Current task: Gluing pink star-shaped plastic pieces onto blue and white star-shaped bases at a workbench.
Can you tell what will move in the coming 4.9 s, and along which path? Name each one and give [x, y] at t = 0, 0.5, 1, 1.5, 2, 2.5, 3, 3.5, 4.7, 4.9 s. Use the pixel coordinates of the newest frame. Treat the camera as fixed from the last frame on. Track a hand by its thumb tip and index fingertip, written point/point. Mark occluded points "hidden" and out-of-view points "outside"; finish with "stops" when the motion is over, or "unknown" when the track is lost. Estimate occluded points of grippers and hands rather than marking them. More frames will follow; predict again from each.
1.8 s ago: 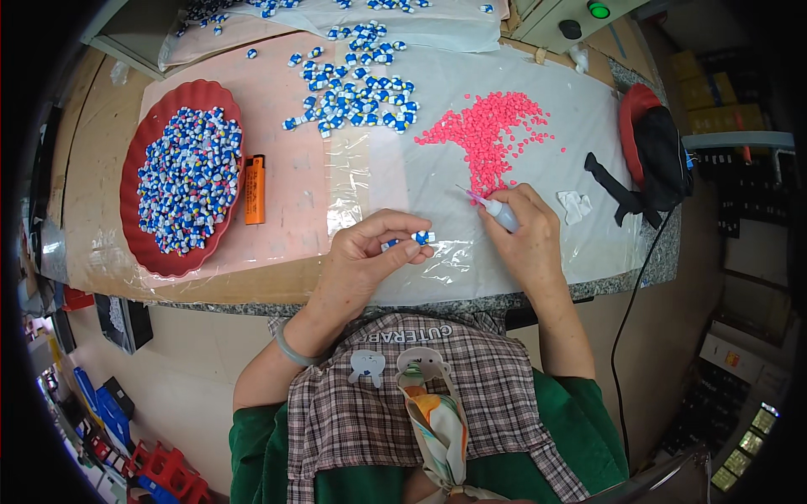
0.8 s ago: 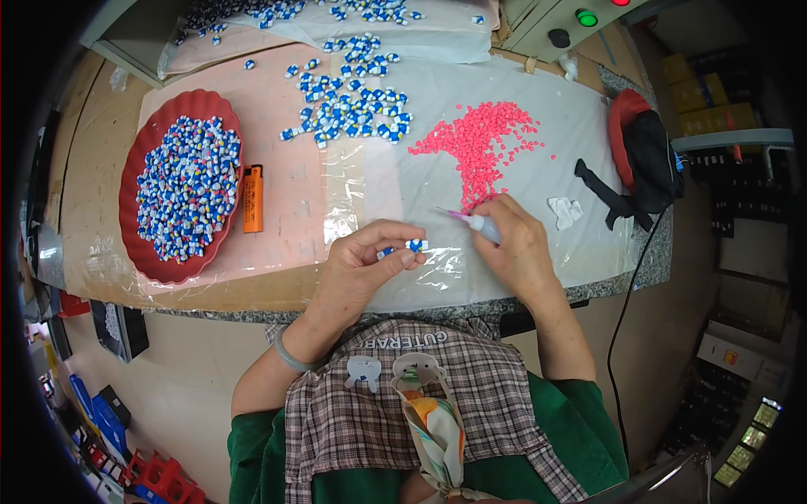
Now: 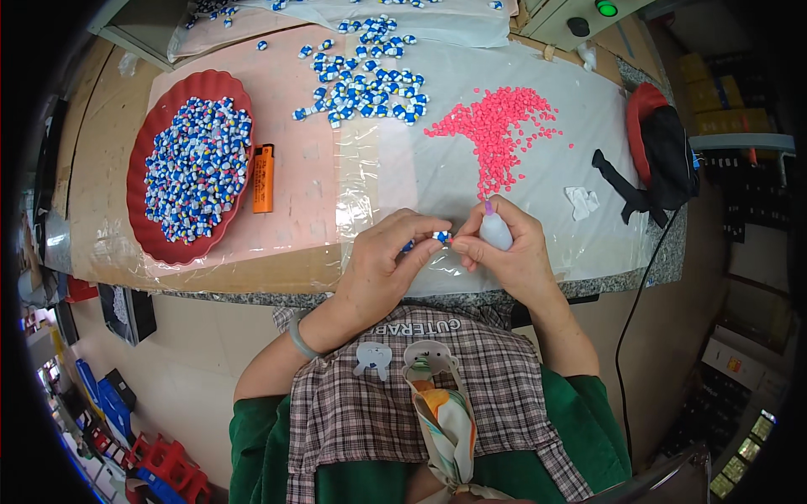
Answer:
small translucent glue bottle with purple nozzle: [496, 229] [488, 237] [506, 217] [509, 219] [527, 208] [525, 229] [519, 237] [555, 204] [516, 216] [504, 225]
handful of blue and white plastic bases: [430, 239] [440, 241] [370, 148] [400, 181] [431, 216] [419, 233] [420, 234] [420, 231] [421, 235] [424, 238]
left hand: [435, 243]/[443, 224] [438, 247]/[446, 229] [403, 148]/[405, 135] [408, 121]/[406, 112] [421, 213]/[436, 208] [435, 237]/[443, 219] [436, 239]/[441, 222] [434, 236]/[440, 219] [434, 240]/[440, 223] [436, 244]/[442, 226]
right hand: [456, 243]/[468, 232] [451, 240]/[464, 230] [470, 221]/[479, 210] [485, 221]/[491, 203] [519, 210]/[521, 188] [526, 232]/[538, 184] [505, 242]/[527, 190] [544, 210]/[553, 183] [483, 225]/[488, 220] [471, 235]/[479, 224]

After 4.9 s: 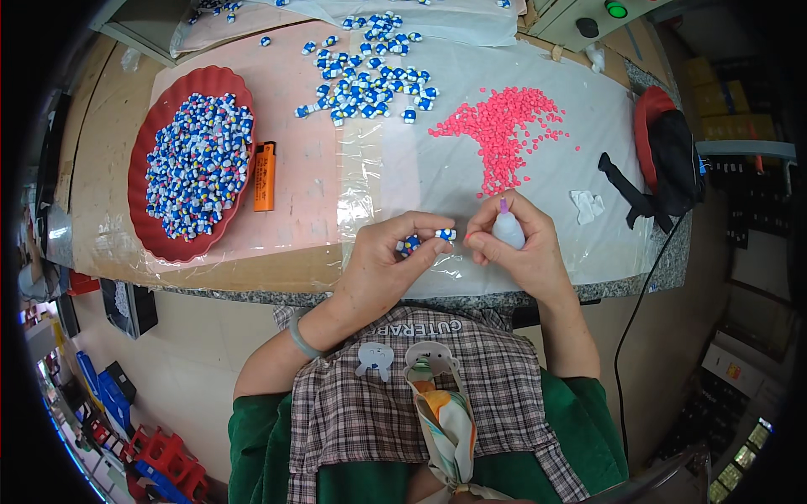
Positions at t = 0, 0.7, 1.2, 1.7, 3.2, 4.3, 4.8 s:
small translucent glue bottle with purple nozzle: [508, 228] [491, 230] [503, 216] [511, 217] [524, 236] [510, 202] [501, 199]
left hand: [438, 245]/[445, 227] [448, 254]/[455, 234] [434, 223]/[448, 221] [409, 123]/[411, 106] [438, 237]/[444, 217] [434, 241]/[440, 221] [434, 247]/[441, 225]
right hand: [474, 238]/[483, 227] [460, 244]/[469, 222] [468, 228]/[478, 206] [478, 221]/[483, 214] [511, 244]/[534, 195] [497, 201]/[508, 187] [487, 201]/[487, 184]

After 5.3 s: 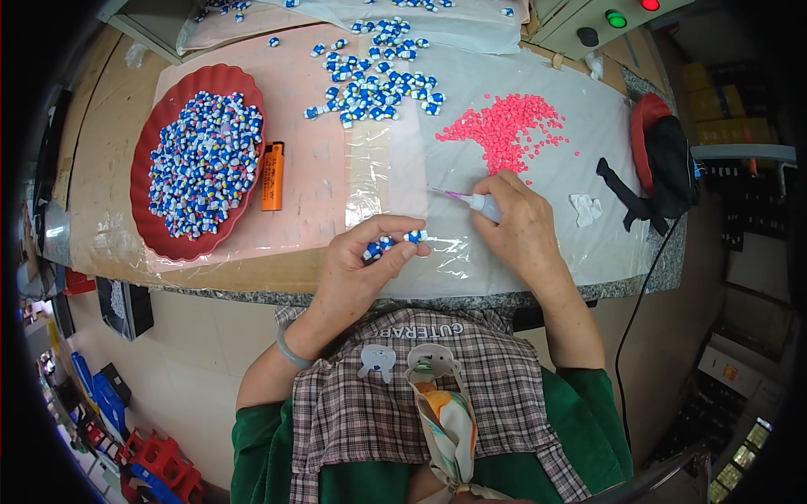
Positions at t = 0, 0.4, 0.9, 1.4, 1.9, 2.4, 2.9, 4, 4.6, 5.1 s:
small translucent glue bottle with purple nozzle: [483, 205] [499, 230] [486, 235] [483, 236] [472, 239] [439, 237] [474, 231] [521, 221] [515, 232] [523, 227]
handful of blue and white plastic bases: [392, 243] [408, 243] [427, 247] [417, 245] [385, 117] [399, 99] [389, 172] [408, 227] stops
left hand: [415, 247]/[421, 227] [426, 247]/[433, 226] [438, 253]/[448, 229] [439, 246]/[447, 227] [416, 115]/[414, 111] [412, 104]/[409, 90] [386, 157]/[393, 147] [427, 234]/[434, 214] stops
right hand: [484, 210]/[485, 193] [469, 236]/[471, 231] [453, 247]/[467, 224] [448, 240]/[467, 217] [444, 240]/[454, 228] [425, 247]/[440, 227] [453, 237]/[464, 214] [518, 222]/[529, 172] [509, 236]/[527, 183] [514, 228]/[530, 185]

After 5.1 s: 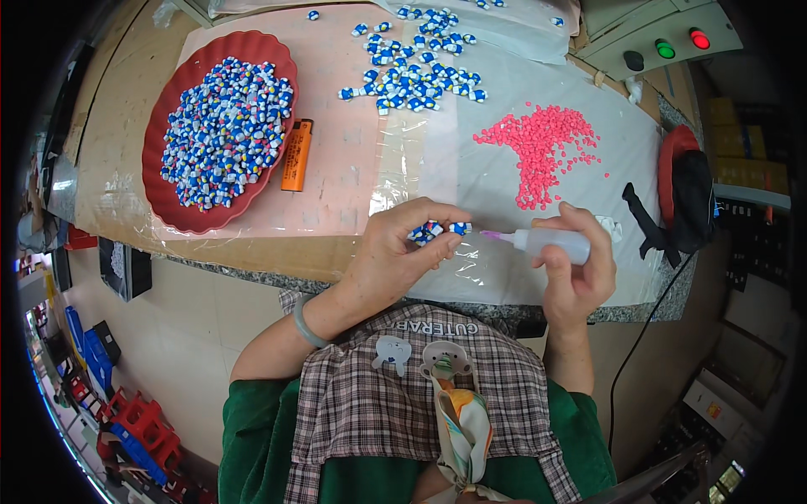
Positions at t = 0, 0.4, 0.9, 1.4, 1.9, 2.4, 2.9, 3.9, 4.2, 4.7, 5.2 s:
small translucent glue bottle with purple nozzle: [552, 244] [570, 215] [538, 222] [540, 227] [509, 239] [501, 246] [533, 231] [533, 232] [544, 223] [549, 230] [544, 248]
handful of blue and white plastic bases: [436, 231] [434, 230] [435, 232] [434, 229] [448, 241] [460, 239] hidden hidden hidden hidden hidden
single blue and white plastic base: hidden hidden hidden hidden hidden hidden hidden [389, 143] [437, 202] [454, 226] [457, 230]
left hand: [456, 241]/[464, 221] [454, 241]/[463, 221] [452, 242]/[464, 222] [452, 240]/[465, 221] [456, 248]/[468, 224] [457, 243]/[468, 226] [229, 119]/[231, 101] [387, 153]/[401, 137] [429, 206]/[440, 188] [447, 235]/[453, 214] [451, 242]/[454, 219]
right hand: [543, 245]/[564, 203] [553, 220]/[567, 197] [529, 216]/[536, 205] [520, 223]/[524, 214] [475, 241]/[482, 244] [470, 238]/[481, 238] [499, 227]/[506, 222] [519, 233]/[529, 206] [531, 228]/[537, 209] [527, 231]/[552, 199] [535, 252]/[559, 204]

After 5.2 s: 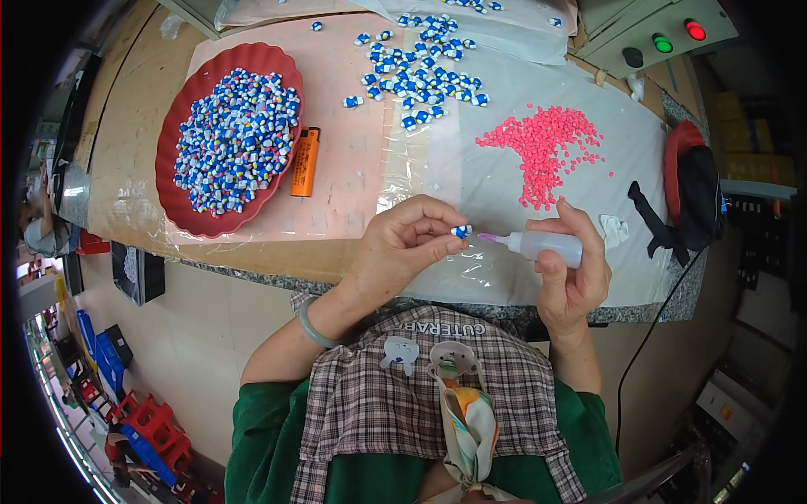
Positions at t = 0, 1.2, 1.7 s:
small translucent glue bottle with purple nozzle: [546, 247] [576, 217] [549, 221]
right hand: [537, 252]/[561, 203] [555, 216]/[569, 196] [540, 213]/[545, 204]

